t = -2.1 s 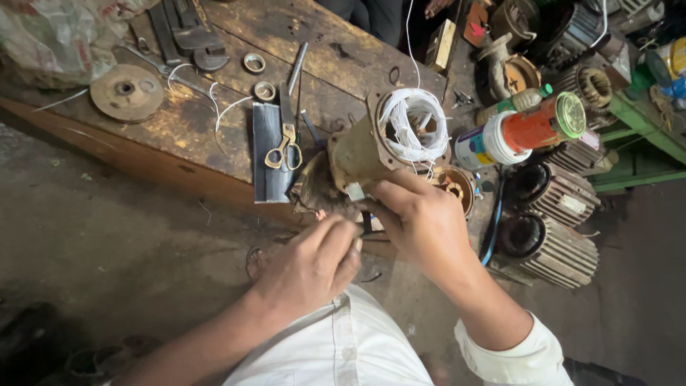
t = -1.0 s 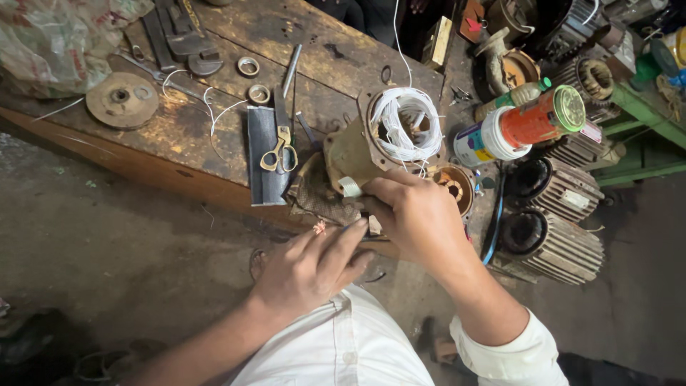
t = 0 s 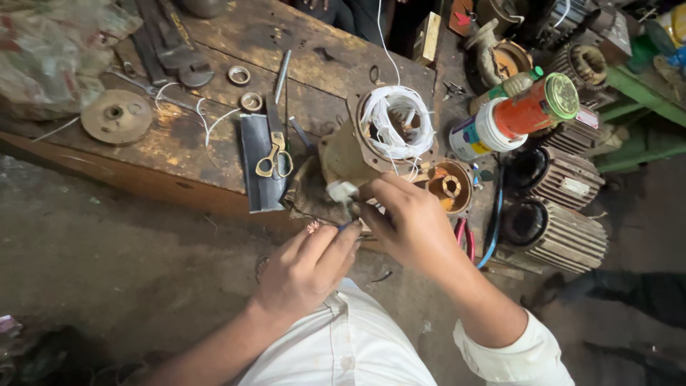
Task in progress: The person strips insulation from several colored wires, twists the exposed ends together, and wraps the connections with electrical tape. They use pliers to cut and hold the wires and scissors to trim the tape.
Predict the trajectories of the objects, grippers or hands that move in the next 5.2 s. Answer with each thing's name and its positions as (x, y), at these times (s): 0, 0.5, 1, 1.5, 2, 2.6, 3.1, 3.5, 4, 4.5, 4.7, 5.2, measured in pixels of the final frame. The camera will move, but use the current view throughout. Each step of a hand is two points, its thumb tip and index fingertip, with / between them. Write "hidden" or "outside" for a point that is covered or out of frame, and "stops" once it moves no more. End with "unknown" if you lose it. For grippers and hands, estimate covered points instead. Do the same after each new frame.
cable with colored wires: (347, 225) (357, 224) (358, 226) (355, 223) (356, 229) (358, 227) (361, 225) (359, 228) (354, 219) (352, 227) (348, 234) (337, 229)
tape strip with pale backing: (343, 193) (353, 271) (346, 209) (347, 197) (383, 236) (369, 267) (351, 202) (356, 247) (345, 211) (368, 233) (360, 235) (378, 273)
left hand: (354, 251)/(356, 227) (337, 258)/(350, 234) (356, 247)/(351, 230) (344, 246)/(345, 232) (355, 249)/(348, 240) (348, 248)/(346, 236) (361, 238)/(355, 222) (347, 248)/(352, 236) (358, 247)/(355, 223) (349, 243)/(344, 227) (346, 244)/(340, 230) (330, 233)/(328, 231)
right hand: (363, 210)/(363, 198) (360, 251)/(363, 259) (375, 217)/(370, 195) (387, 216)/(370, 199) (394, 237)/(385, 219) (368, 240)/(371, 249) (370, 199)/(369, 187) (369, 246)/(364, 250) (364, 208)/(353, 194) (391, 217)/(404, 209) (373, 248)/(363, 219) (383, 277)/(377, 262)

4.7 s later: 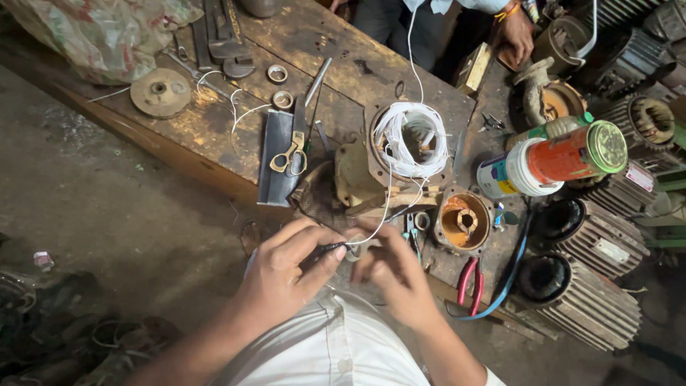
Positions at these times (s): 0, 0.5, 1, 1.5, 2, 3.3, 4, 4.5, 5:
tape strip with pale backing: (357, 247) (375, 292) hidden hidden hidden hidden hidden hidden hidden
left hand: (338, 252)/(337, 237) (325, 238)/(325, 236) (331, 252)/(335, 247) (334, 259)/(338, 242) (343, 251)/(341, 240) (332, 256)/(328, 247) (345, 252)/(346, 251) (348, 258)/(350, 239) (345, 252)/(338, 240)
right hand: (368, 263)/(365, 233) (378, 297)/(376, 281) (350, 263)/(343, 246) (342, 264)/(347, 253) (371, 238)/(361, 211) (368, 238)/(365, 225) (356, 258)/(360, 254) (362, 213)/(368, 204) (356, 240)/(359, 229)

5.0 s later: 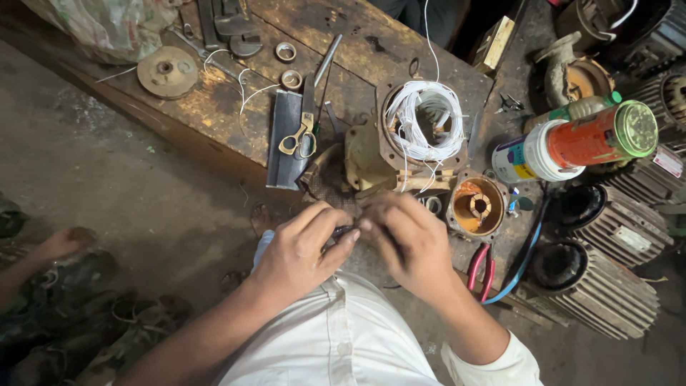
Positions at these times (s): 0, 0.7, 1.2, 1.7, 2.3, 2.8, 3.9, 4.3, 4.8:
left hand: (354, 237)/(348, 224) (349, 238)/(360, 230) (347, 240)/(350, 226) (344, 238)/(345, 224) (351, 233)/(360, 229) (344, 226)/(350, 230) (349, 227)/(358, 228) (362, 221)/(345, 224) (332, 214)/(343, 225)
right hand: (366, 224)/(369, 214) (365, 243)/(370, 231) (375, 213)/(373, 200) (368, 220)/(365, 206) (366, 242)/(371, 227) (361, 243)/(358, 227) (359, 235)/(359, 237) (362, 233)/(364, 249) (382, 246)/(389, 242)

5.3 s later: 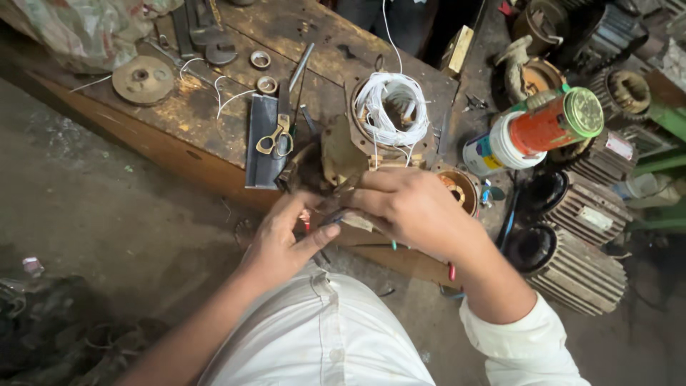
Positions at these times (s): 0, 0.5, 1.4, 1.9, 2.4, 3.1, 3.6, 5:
cable with colored wires: (330, 217) (327, 226) (310, 236) (323, 228) (324, 218) (331, 213) (339, 214) (341, 213)
black electrical tape roll: hidden hidden (399, 224) (333, 255) (354, 250) (345, 228) (324, 195) (345, 198)
left hand: (331, 230)/(317, 208) (311, 243)/(326, 233) (296, 261)/(303, 249) (315, 262)/(321, 241) (314, 234)/(310, 224) (321, 221)/(328, 209) (334, 224)/(331, 219) (330, 210)/(326, 209)
right hand: (363, 222)/(356, 202) (369, 183)/(365, 171) (408, 237)/(404, 234) (331, 280)/(341, 269) (359, 273)/(363, 271) (352, 252)/(356, 237) (344, 242)/(363, 221) (353, 231)/(361, 220)

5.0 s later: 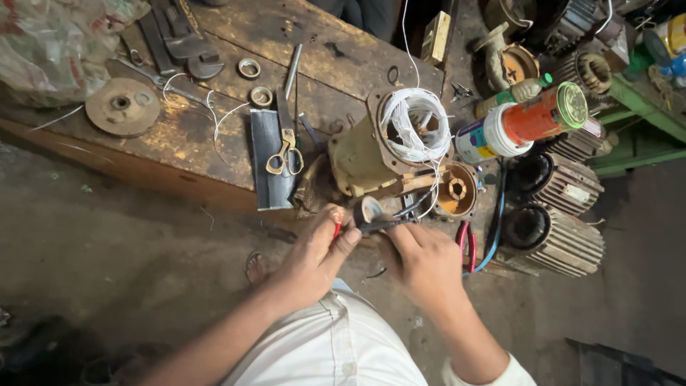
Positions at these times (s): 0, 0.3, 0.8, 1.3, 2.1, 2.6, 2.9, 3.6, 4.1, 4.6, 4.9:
cable with colored wires: (366, 227) (369, 225) (368, 226) (351, 240) (350, 229) (366, 222) (356, 218) (359, 221) (364, 219) (335, 229) (357, 217)
black electrical tape roll: (367, 212) (373, 245) (356, 206) (367, 226) (369, 231) (354, 204) (367, 244) (366, 238) (362, 210) (356, 213) (351, 208)
left hand: (359, 229)/(350, 226) (361, 250)/(364, 232) (355, 227)/(351, 224) (365, 253)/(361, 242) (359, 237)/(361, 224) (353, 220)/(342, 225) (346, 222)/(341, 214) (352, 226)/(344, 221) (352, 212)/(339, 224) (343, 233)/(338, 223) (350, 214)/(339, 217)
right hand: (377, 242)/(384, 231) (384, 266)/(378, 251) (377, 236)/(380, 216) (383, 248)/(370, 232) (392, 252)/(378, 246) (370, 231)/(369, 209) (381, 250)/(374, 253) (381, 241)/(375, 255) (379, 233)/(378, 220) (402, 223)/(369, 221) (363, 230)/(364, 218)

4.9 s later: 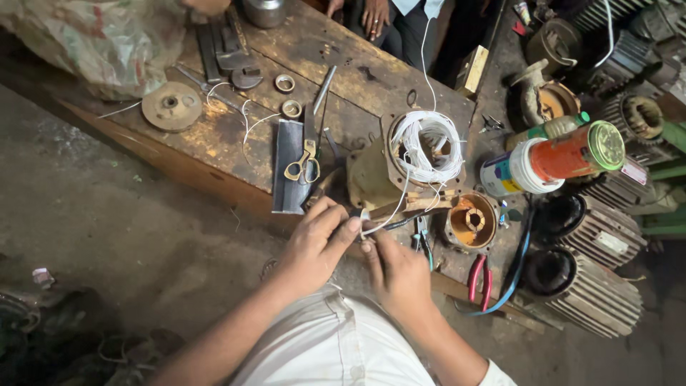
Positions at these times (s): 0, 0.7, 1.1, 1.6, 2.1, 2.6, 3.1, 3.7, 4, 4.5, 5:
cable with colored wires: (366, 232) (360, 230) (362, 225) (365, 236) (357, 229) (352, 239) (348, 250) (357, 256) (362, 257) (354, 249) (354, 243)
black electrical tape roll: (361, 222) (362, 222) (348, 217) (364, 238) (356, 252) (414, 244) (453, 202) (393, 262) (383, 267) (373, 275) (364, 230)
left hand: (357, 226)/(347, 228) (353, 222)/(343, 228) (349, 240)/(331, 234) (355, 236)/(351, 232) (348, 234)/(346, 224) (357, 251)/(342, 234) (331, 239)/(341, 244) (346, 267)/(344, 262) (367, 285)/(363, 272) (355, 267)/(346, 254) (346, 257)/(334, 230)
right hand: (371, 245)/(374, 234) (370, 245)/(371, 229) (390, 223)/(368, 218) (357, 250)/(354, 233) (352, 264)/(353, 243) (418, 249)/(405, 231) (484, 198)/(458, 206) (394, 287)/(398, 278) (377, 291)/(388, 277) (370, 299)/(380, 283) (364, 254)/(372, 238)

